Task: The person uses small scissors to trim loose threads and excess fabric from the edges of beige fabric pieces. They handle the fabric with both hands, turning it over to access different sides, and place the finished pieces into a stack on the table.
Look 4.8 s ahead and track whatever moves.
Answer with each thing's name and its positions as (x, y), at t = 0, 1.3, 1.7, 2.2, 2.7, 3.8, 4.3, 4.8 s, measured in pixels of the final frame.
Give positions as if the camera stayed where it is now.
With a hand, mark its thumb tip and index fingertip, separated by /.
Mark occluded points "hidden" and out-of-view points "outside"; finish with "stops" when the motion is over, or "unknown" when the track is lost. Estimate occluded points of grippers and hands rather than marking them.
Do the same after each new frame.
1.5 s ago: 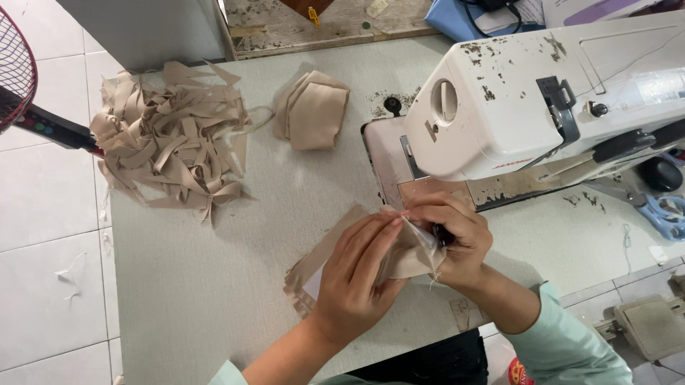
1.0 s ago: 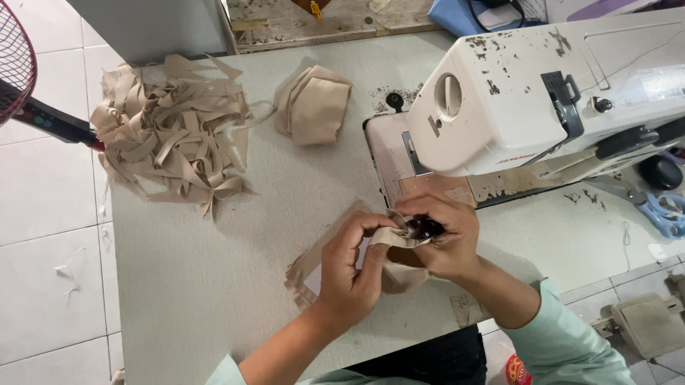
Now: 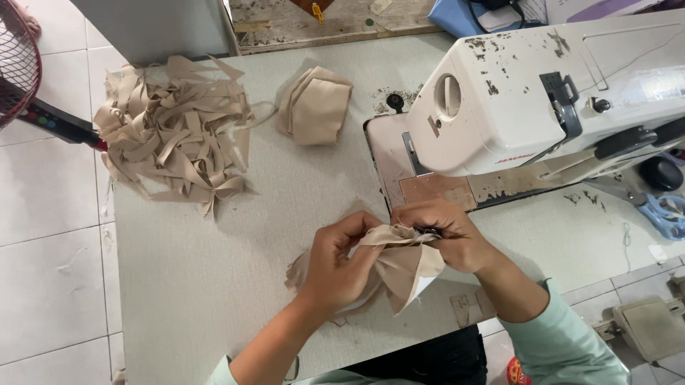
beige sewn fabric piece with white lining: (405, 262) (391, 236) (389, 235) (385, 247) (387, 244) (401, 224) (400, 226) (375, 206)
small black thread snips: (427, 231) (423, 208) (417, 198) (417, 220) (418, 211) (434, 207) (433, 205) (440, 197)
left hand: (384, 242)/(392, 247) (383, 220)/(390, 229) (382, 222)/(384, 232) (383, 225)/(379, 229) (386, 227)/(379, 234) (391, 230)/(389, 216) (391, 230)/(389, 225) (390, 232)/(336, 192)
right hand: (409, 246)/(394, 250) (400, 233)/(392, 236) (396, 231)/(397, 236) (390, 247)/(395, 252) (392, 236)/(398, 243) (399, 227)/(392, 221) (401, 229)/(392, 217) (404, 220)/(403, 193)

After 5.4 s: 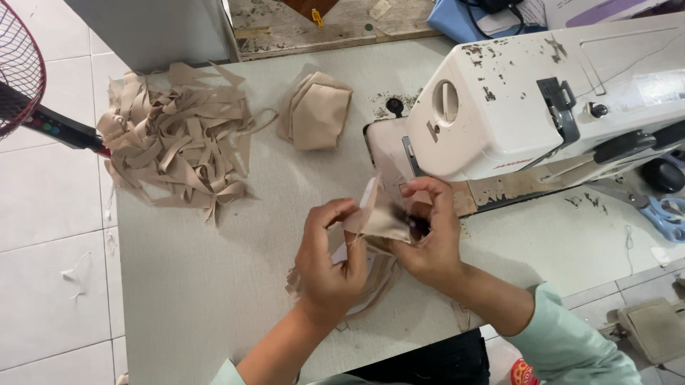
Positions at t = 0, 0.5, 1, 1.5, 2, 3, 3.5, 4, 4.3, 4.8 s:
beige sewn fabric piece with white lining: (378, 219) (404, 222) (412, 238) (401, 253) (391, 252) (388, 254) (403, 244) (399, 237) (373, 231) (373, 223)
small black thread snips: (417, 225) (435, 234) (439, 235) (430, 240) (418, 235) (425, 240) (423, 209) (424, 204) (412, 214) (408, 215)
left hand: (350, 225)/(347, 203) (398, 259)/(407, 254) (408, 273)/(419, 267) (399, 260)/(390, 227) (384, 246)/(384, 224) (380, 238)/(377, 225) (397, 247)/(396, 234) (406, 254)/(413, 235) (380, 242)/(384, 216) (367, 237)/(376, 205)
right hand: (381, 236)/(409, 189) (399, 246)/(414, 203) (410, 265)/(408, 219) (395, 277)/(400, 226) (405, 233)/(396, 221) (394, 235)/(393, 224) (406, 229)/(402, 227) (412, 227)/(404, 223) (385, 245)/(389, 238) (376, 239)/(380, 236)

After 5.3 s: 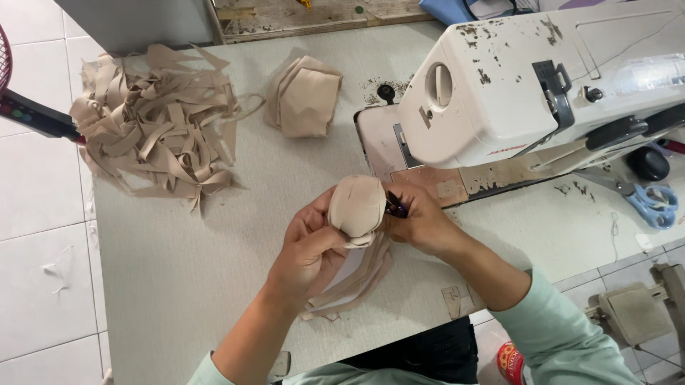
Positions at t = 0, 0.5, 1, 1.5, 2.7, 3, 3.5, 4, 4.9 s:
beige sewn fabric piece with white lining: (358, 210) (358, 215) (361, 226) (357, 214) (359, 201) stops
small black thread snips: (395, 204) (393, 205) (396, 194) (412, 213) (409, 198) (408, 193) (405, 199) stops
left hand: (356, 247)/(364, 187) (356, 218)/(362, 197) (347, 206)/(364, 219) (343, 206)/(346, 209) (290, 277)/(250, 265) (171, 349)/(131, 328) (144, 226)/(138, 218) (54, 263)/(57, 256) outside
right hand: (370, 232)/(369, 227) (366, 230)/(379, 235) (376, 217)/(373, 207) (376, 234)/(383, 224) (384, 199)/(386, 199) (384, 197)/(384, 198) (383, 202)/(386, 203) (383, 202)/(385, 204) (384, 201)/(387, 199)

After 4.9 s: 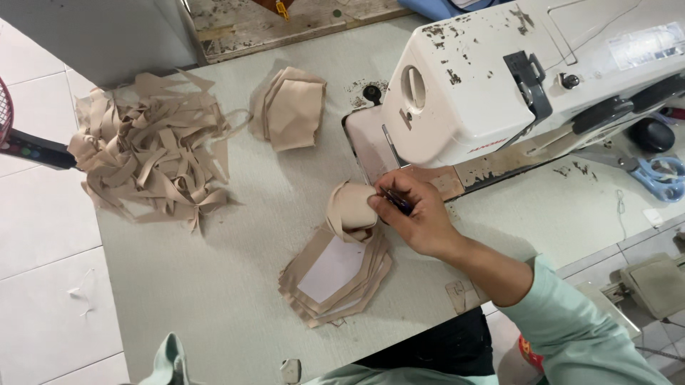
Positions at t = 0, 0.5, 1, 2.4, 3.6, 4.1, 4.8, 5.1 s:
beige sewn fabric piece with white lining: (352, 211) (351, 205) (348, 207) (353, 199) (340, 206) (350, 208) (365, 225) (367, 226)
small black thread snips: (398, 200) (396, 195) (409, 200) (397, 178) (409, 196) (395, 181) stops
right hand: (374, 204)/(378, 201) (373, 202)/(375, 202) (372, 211)/(378, 211) (383, 202)/(378, 193) (360, 220)/(371, 196) (371, 193)/(365, 190) (368, 194)/(371, 195) (369, 193)/(370, 197)

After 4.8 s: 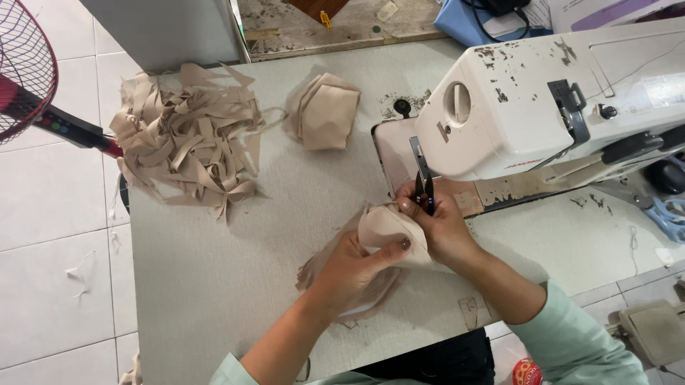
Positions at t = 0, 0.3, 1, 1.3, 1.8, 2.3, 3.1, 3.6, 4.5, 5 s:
beige sewn fabric piece with white lining: (392, 232) (394, 233) (393, 232) (385, 224) (391, 214) (390, 221) (359, 220) (364, 211) (387, 255) (386, 229)
small black thread snips: (425, 195) (426, 196) (415, 205) (436, 214) (448, 220) (446, 224) (426, 239) (444, 222) (437, 213) (439, 220)
left hand: (411, 255)/(415, 232) (415, 260)/(418, 236) (393, 229)/(399, 225) (373, 226)/(378, 233) (361, 216)/(366, 209) (366, 210)/(370, 203) (336, 209)/(325, 191) (380, 220)/(341, 187) (382, 232)/(387, 206) (364, 206)/(372, 197)
right hand: (396, 203)/(398, 205) (397, 202)/(398, 206) (394, 220)/(393, 215) (402, 220)/(406, 205) (402, 219)/(411, 215) (399, 223)/(408, 221) (382, 261)/(396, 240) (394, 224)/(402, 219) (398, 229)/(401, 225) (402, 227)/(406, 220)

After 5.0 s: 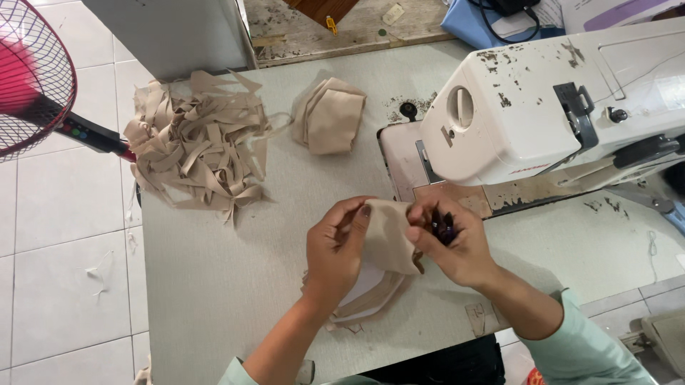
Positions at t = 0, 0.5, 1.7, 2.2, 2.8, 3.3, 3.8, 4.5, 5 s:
beige sewn fabric piece with white lining: (389, 235) (341, 226) (368, 234) (401, 248) (412, 257) (413, 268) (411, 267) (409, 270) (411, 280)
small black thread snips: (442, 227) (441, 204) (417, 229) (436, 249) hidden hidden hidden hidden hidden
left hand: (366, 212)/(374, 203) (325, 204)/(336, 198) (338, 202)/(349, 194) (391, 229)/(388, 214) (404, 238)/(406, 228) (406, 249)/(409, 236) (398, 242)/(399, 235) (396, 240)/(400, 233) (404, 254)/(410, 260)
right hand: (404, 234)/(409, 226) (444, 217)/(414, 189) (402, 238)/(399, 227) (419, 237)/(424, 244) (436, 230)/(428, 259) (468, 199)/(463, 219) (459, 218)/(456, 236) (440, 252)/(438, 277) (428, 255)/(432, 277)

